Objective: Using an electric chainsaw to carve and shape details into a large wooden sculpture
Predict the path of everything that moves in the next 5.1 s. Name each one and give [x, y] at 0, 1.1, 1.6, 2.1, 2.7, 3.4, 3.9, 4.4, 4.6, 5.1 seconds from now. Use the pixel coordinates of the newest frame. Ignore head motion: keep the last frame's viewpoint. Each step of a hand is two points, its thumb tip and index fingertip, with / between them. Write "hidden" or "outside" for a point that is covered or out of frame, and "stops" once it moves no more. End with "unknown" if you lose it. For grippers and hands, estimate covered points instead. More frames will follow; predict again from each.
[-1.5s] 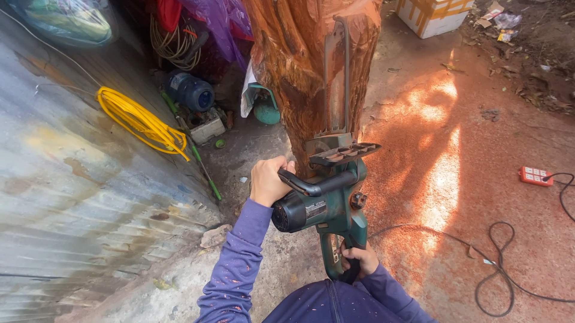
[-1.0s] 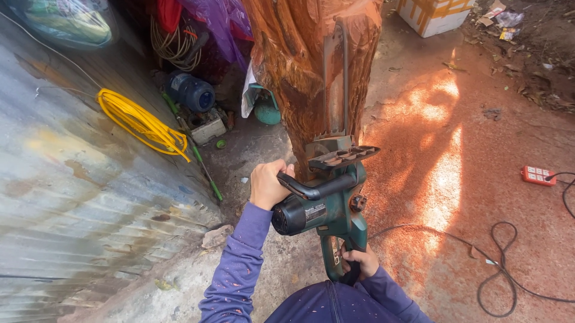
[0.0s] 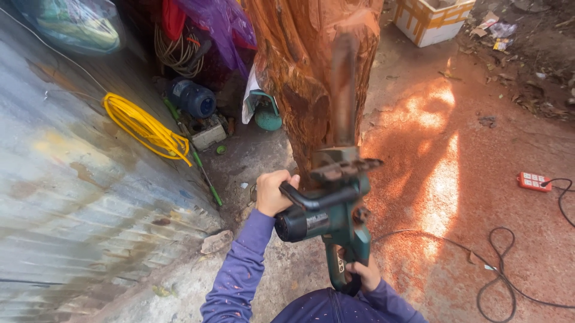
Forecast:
green electric chainsaw: [338, 197] [326, 190] [315, 188] [318, 185] [315, 184] [315, 185] [327, 187] [340, 185] [348, 188] [361, 180]
left hand: [296, 176]/[286, 190] [282, 167]/[269, 178] [271, 162]/[260, 173] [272, 154]/[260, 167] [271, 155]/[258, 167] [270, 159]/[259, 170] [283, 163]/[270, 174] [297, 163]/[285, 176] [304, 169]/[295, 182] [324, 170]/[316, 186]
right hand: [347, 267]/[341, 255] [354, 248]/[332, 252] [339, 246]/[323, 242] [339, 242]/[322, 243] [336, 240]/[319, 241] [337, 242]/[319, 244] [356, 243]/[332, 238] [375, 233]/[350, 229] [384, 231]/[360, 230] [403, 211]/[379, 212]

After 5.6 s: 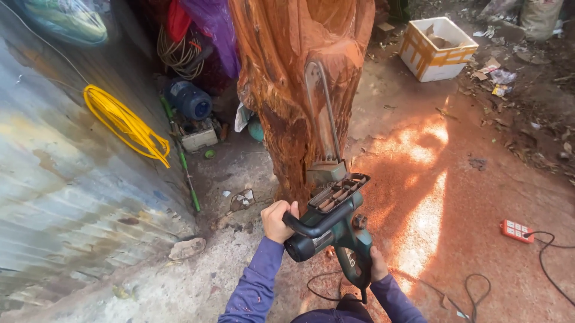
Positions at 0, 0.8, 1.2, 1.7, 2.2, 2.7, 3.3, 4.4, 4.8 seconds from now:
green electric chainsaw: [335, 214] [336, 213] [337, 212] [336, 212] [337, 212] [343, 210] [354, 208] [361, 215] [360, 217]
left hand: [295, 202]/[286, 218] [295, 199]/[287, 214] [295, 198]/[287, 213] [294, 198]/[285, 214] [295, 199]/[286, 215] [301, 199]/[291, 214] [308, 200]/[300, 216] [314, 210]/[302, 228] [311, 211]/[301, 229]
right hand: [372, 246]/[352, 256] [375, 246]/[355, 257] [377, 245]/[358, 259] [376, 246]/[358, 260] [379, 246]/[360, 259] [383, 243]/[364, 236] [399, 242]/[380, 257] [420, 256]/[404, 279] [420, 262]/[403, 274]

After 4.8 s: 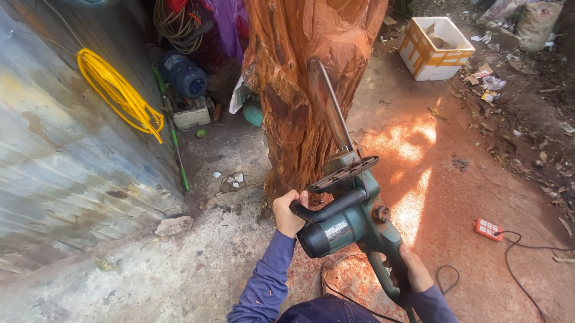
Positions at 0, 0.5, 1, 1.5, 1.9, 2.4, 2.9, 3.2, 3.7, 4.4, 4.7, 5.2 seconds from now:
green electric chainsaw: [351, 202] [354, 203] [364, 197] [366, 198] [368, 193] [355, 197] [351, 197] [353, 195] [349, 191] [408, 201] [401, 191] [393, 188]
left hand: [306, 193]/[295, 209] [308, 197]/[298, 212] [319, 192]/[307, 207] [316, 194]/[307, 211] [313, 190]/[302, 206] [299, 187]/[287, 205] [293, 184]/[282, 201] [293, 182]/[283, 199] [289, 180]/[278, 198] [335, 196]/[327, 217] [334, 189]/[327, 210] [330, 187]/[322, 208]
right hand: [402, 247]/[385, 257] [410, 249]/[391, 269] [421, 236]/[399, 242] [428, 247]/[401, 267] [437, 254]/[419, 277] [425, 261]/[412, 295] [422, 282]/[401, 295] [425, 266]/[402, 293] [415, 267]/[393, 294] [501, 294]/[480, 288] [494, 275]/[503, 313] [483, 270]/[495, 308]

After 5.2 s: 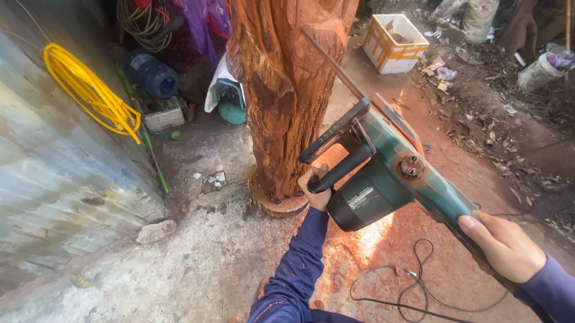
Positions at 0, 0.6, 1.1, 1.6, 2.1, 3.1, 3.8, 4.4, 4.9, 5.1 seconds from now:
green electric chainsaw: [382, 159] [376, 163] [366, 166] [365, 176] [361, 185] [362, 179] [360, 177] [363, 179] [387, 205] [391, 210]
left hand: [324, 165]/[318, 186] [323, 167]/[320, 185] [324, 168]/[322, 185] [304, 167]/[304, 183] [319, 151]/[307, 166] [332, 141]/[325, 146] [331, 141]/[325, 143] [332, 142]/[324, 147] [406, 248]/[371, 202] [427, 220]/[396, 224]
right hand: [463, 217]/[475, 248] [441, 231]/[460, 252] [410, 241]/[437, 251] [423, 252]/[423, 263] [400, 223]/[364, 248] [395, 212]/[365, 236] [394, 208]/[365, 233] [397, 211]/[373, 240] [402, 283]/[404, 279] [401, 282]/[404, 270]

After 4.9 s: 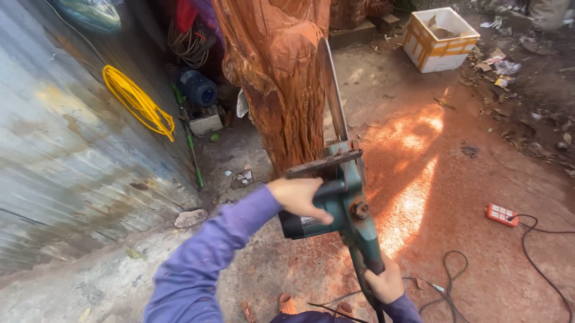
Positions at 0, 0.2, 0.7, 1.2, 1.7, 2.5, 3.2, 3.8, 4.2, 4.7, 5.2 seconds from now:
green electric chainsaw: [344, 190] [356, 198] [358, 167] [349, 137] [358, 137] [364, 132] [364, 130] [363, 129] stops
left hand: [330, 222]/[320, 184] [369, 202]/[344, 206] [362, 164]/[338, 170] [346, 137]/[328, 144] [357, 136]/[337, 146] [364, 131]/[345, 143] [366, 130]/[346, 142] [365, 127]/[345, 141] [364, 127]/[344, 140] stops
right hand: [366, 271]/[371, 268] [372, 273]/[380, 263] [377, 240]/[382, 229] [369, 203]/[373, 195] [388, 198]/[390, 192] [396, 191]/[396, 185] [396, 190]/[395, 183] [395, 189]/[395, 182] [393, 188]/[392, 181] stops

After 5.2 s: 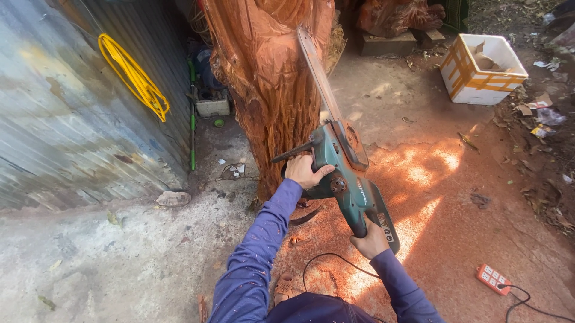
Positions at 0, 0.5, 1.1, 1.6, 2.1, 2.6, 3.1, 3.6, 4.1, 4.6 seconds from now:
left hand: [333, 167]/[311, 172] [331, 167]/[309, 173] [333, 167]/[312, 170] [334, 168]/[310, 172] [325, 169]/[303, 172] [322, 167]/[302, 170] [327, 165]/[306, 170] [321, 166]/[301, 170] [326, 167]/[306, 168] [338, 167]/[314, 171]
right hand: [353, 238]/[356, 229] [351, 239]/[355, 231] [351, 238]/[359, 235] [349, 241]/[353, 234] [335, 241]/[340, 234] [334, 241]/[338, 233] [343, 240]/[347, 233] [335, 240]/[339, 233] [337, 241]/[346, 237] [357, 244]/[366, 238]

